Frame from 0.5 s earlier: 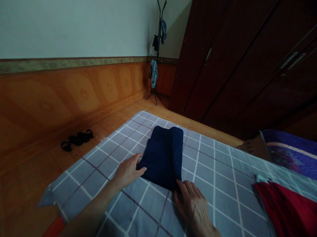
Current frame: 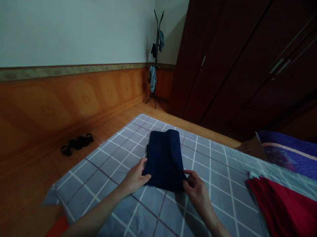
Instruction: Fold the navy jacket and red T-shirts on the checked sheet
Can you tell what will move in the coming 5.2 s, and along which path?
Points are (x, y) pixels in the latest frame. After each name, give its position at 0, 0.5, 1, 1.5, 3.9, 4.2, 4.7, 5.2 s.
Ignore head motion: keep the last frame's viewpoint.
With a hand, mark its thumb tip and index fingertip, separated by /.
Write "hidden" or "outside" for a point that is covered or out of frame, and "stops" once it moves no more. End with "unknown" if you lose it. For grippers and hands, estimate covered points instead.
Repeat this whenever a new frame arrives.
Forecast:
navy jacket: (164, 160) (196, 204) (196, 213) (195, 216) (203, 197) (204, 202) (211, 215) (204, 207)
right hand: (185, 179)/(184, 172) (229, 217)/(227, 210) (227, 215)/(223, 209) (229, 216)/(224, 210) (225, 219)/(220, 217) (227, 221)/(226, 231) (231, 225)/(227, 219) (207, 230)/(204, 204)

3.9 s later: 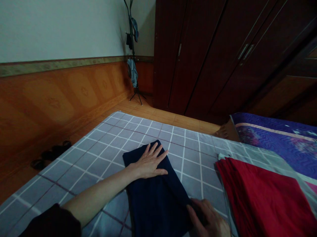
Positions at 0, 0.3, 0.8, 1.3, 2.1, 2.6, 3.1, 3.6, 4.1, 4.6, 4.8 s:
navy jacket: (156, 194) (157, 199) (157, 215) (151, 207) (151, 207) (151, 207) (151, 207) (151, 207) (151, 207) (157, 201) (156, 202)
left hand: (168, 175)/(169, 152) (172, 192)/(178, 169) (171, 202)/(177, 177) (164, 203)/(169, 183) (163, 206)/(168, 183) (142, 178)/(148, 163) (123, 185)/(134, 180) (126, 180)/(128, 185) (131, 164)/(133, 156) (132, 161)/(130, 158) (135, 167)/(131, 154)
right hand: (191, 206)/(189, 203) (192, 207)/(193, 217) (195, 211)/(193, 206) (175, 221)/(172, 195) (171, 200)/(166, 183) (165, 190)/(168, 170) outside outside outside (193, 213)/(195, 206) (188, 208)/(189, 211)

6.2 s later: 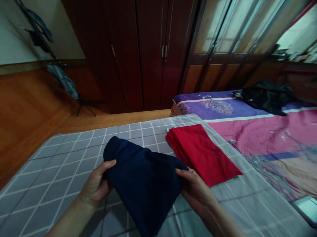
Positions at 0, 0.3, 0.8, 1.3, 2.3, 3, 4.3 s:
navy jacket: (145, 181) (202, 164) (209, 152) (208, 151) (205, 147) (207, 149) (204, 156)
left hand: (119, 162)/(123, 154) (164, 136)/(168, 130) (185, 137)/(181, 131) (180, 137)/(176, 126) (214, 180)/(212, 179) (208, 182)/(212, 182) (194, 157)/(187, 140)
right hand: (174, 171)/(171, 167) (233, 159)/(228, 154) (233, 164)/(234, 161) (232, 168)/(233, 167) (233, 160)/(235, 170) (233, 156)/(235, 155) (186, 132)/(189, 125)

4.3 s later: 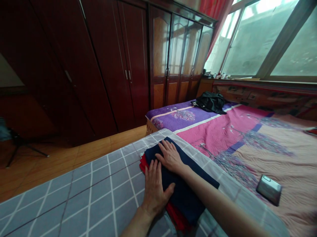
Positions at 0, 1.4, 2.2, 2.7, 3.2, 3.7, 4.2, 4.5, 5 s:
navy jacket: (182, 181) (182, 181) (182, 181) (181, 178) (182, 176) (182, 177) (181, 182) (151, 207) hidden
red T-shirt: (174, 214) (174, 214) (174, 214) (167, 198) (168, 195) (163, 189) (155, 188) outside hidden
pale blue shirt: hidden (171, 225) (171, 225) (170, 224) (171, 226) (169, 224) (115, 217) (54, 209) outside
left hand: (171, 183)/(161, 163) (168, 178)/(159, 163) (166, 178)/(161, 162) (160, 181)/(162, 188) (170, 185)/(166, 178) (173, 193)/(163, 176) (166, 198)/(155, 174) outside/(109, 194) unknown
right hand: (158, 153)/(160, 143) (183, 160)/(187, 160) (187, 162)/(193, 168) (187, 163)/(192, 169) (192, 165)/(188, 166) (188, 166)/(184, 164) (190, 172)/(181, 159) (161, 179)/(156, 156) unknown

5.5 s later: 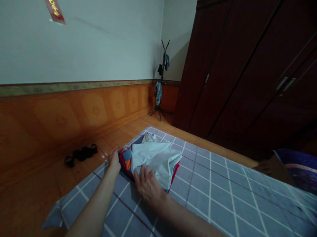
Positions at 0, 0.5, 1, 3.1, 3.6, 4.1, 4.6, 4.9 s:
navy jacket: (125, 171) (120, 166) stops
red T-shirt: (175, 172) (157, 189) (183, 182) stops
pale blue shirt: (155, 160) (154, 165) (157, 165) (165, 167) (148, 178) (118, 197) (129, 210) (129, 210)
orange and blue striped shirt: (127, 158) (166, 180) (181, 165) stops
left hand: (120, 147)/(121, 145) (135, 148)/(136, 144) (152, 148)/(154, 144) (157, 181)/(159, 173) unknown
right hand: (142, 185)/(135, 174) (172, 167)/(174, 156) (172, 167)/(173, 161) unknown

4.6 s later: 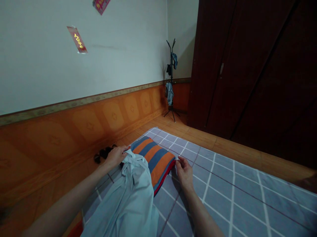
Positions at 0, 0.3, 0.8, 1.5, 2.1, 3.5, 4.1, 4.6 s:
red T-shirt: (164, 178) (164, 178) (164, 178) (164, 178) (164, 178) (164, 178) (164, 178) (156, 165)
pale blue shirt: (128, 201) (128, 201) (128, 201) (127, 198) (127, 197) (98, 204) (120, 192) (119, 190)
orange and blue striped shirt: (155, 160) (155, 160) (155, 160) (156, 160) (157, 160) (131, 216) (140, 198) (139, 196)
left hand: (126, 153)/(129, 150) (127, 154)/(129, 151) (129, 156)/(131, 157) (132, 151)/(133, 151) (131, 153)/(132, 146) (127, 160)/(127, 162) (142, 142)/(142, 141) (143, 144)/(142, 142)

